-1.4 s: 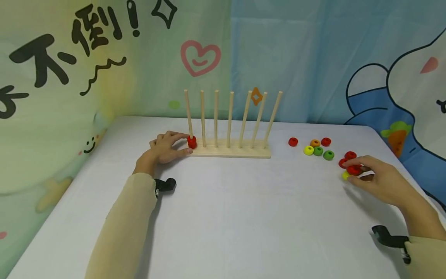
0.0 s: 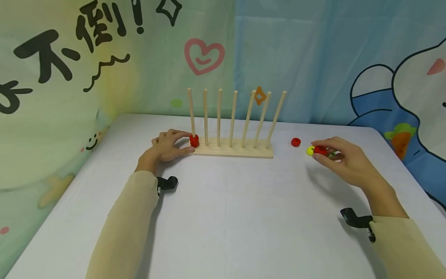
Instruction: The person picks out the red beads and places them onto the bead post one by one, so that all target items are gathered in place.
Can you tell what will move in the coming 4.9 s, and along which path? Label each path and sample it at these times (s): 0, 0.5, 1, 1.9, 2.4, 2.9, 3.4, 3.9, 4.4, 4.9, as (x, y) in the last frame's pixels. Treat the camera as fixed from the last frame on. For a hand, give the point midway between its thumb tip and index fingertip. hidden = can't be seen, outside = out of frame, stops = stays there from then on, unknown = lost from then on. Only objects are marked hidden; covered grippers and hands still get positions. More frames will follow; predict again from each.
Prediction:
red wooden bead: (321, 150) (306, 146) (295, 139) (274, 139) (264, 137) (256, 136) (248, 133) (235, 129) (225, 124) (211, 116)
right hand: (315, 151) (302, 146) (291, 140) (271, 140) (261, 138) (255, 139) (246, 135) (234, 132) (224, 127) (211, 119)

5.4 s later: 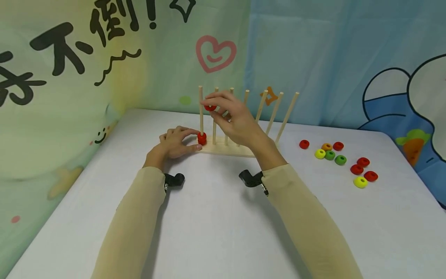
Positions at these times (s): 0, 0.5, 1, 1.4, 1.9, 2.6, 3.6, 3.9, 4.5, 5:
red wooden bead: (210, 107) (202, 95) (201, 88) (200, 87) (202, 131) stops
right hand: (212, 111) (205, 97) (201, 89) (199, 88) (201, 91) (220, 106) (252, 124) (262, 127) (280, 132) (290, 129)

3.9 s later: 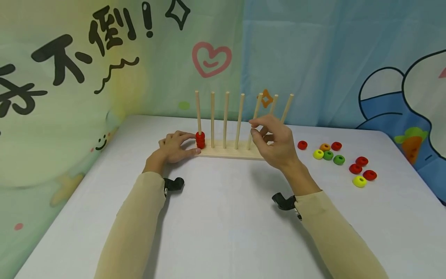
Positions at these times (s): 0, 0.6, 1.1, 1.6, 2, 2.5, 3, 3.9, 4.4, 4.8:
right hand: (257, 129) (275, 134) (286, 131) (296, 131) (303, 133) (302, 137) (300, 141) (299, 150) stops

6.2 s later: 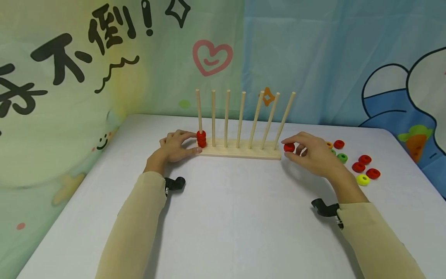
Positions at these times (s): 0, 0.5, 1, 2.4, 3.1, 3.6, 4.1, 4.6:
red wooden bead: (289, 147) (280, 145) (270, 142) (243, 134) (232, 127) (222, 121) (215, 112) (204, 103)
right hand: (288, 150) (278, 146) (268, 145) (242, 138) (231, 130) (222, 125) (215, 115) (205, 105)

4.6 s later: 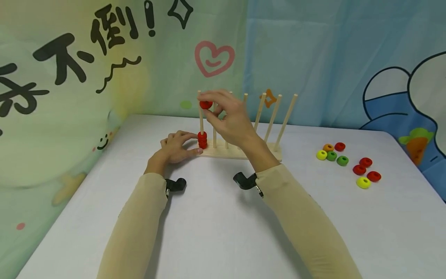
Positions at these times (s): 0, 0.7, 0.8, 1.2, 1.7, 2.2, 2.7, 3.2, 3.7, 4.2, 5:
red wooden bead: (206, 104) (200, 91) (199, 93) (202, 130) stops
right hand: (207, 106) (202, 93) (200, 94) (197, 98) (201, 108) (215, 125) (231, 132) (243, 140) (261, 142) (274, 142) (300, 143)

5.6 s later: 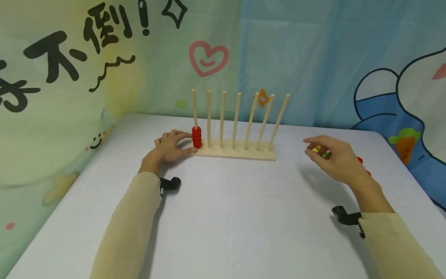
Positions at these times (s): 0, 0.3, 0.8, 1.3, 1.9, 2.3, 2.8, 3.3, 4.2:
red wooden bead: (369, 173) (369, 173) (369, 173) (369, 173) (369, 173) (363, 175) (366, 178) (371, 176) (362, 162)
right hand: (309, 148) (319, 149) (337, 153) (347, 157) (359, 168) (363, 174) (364, 179) (367, 176) (356, 161)

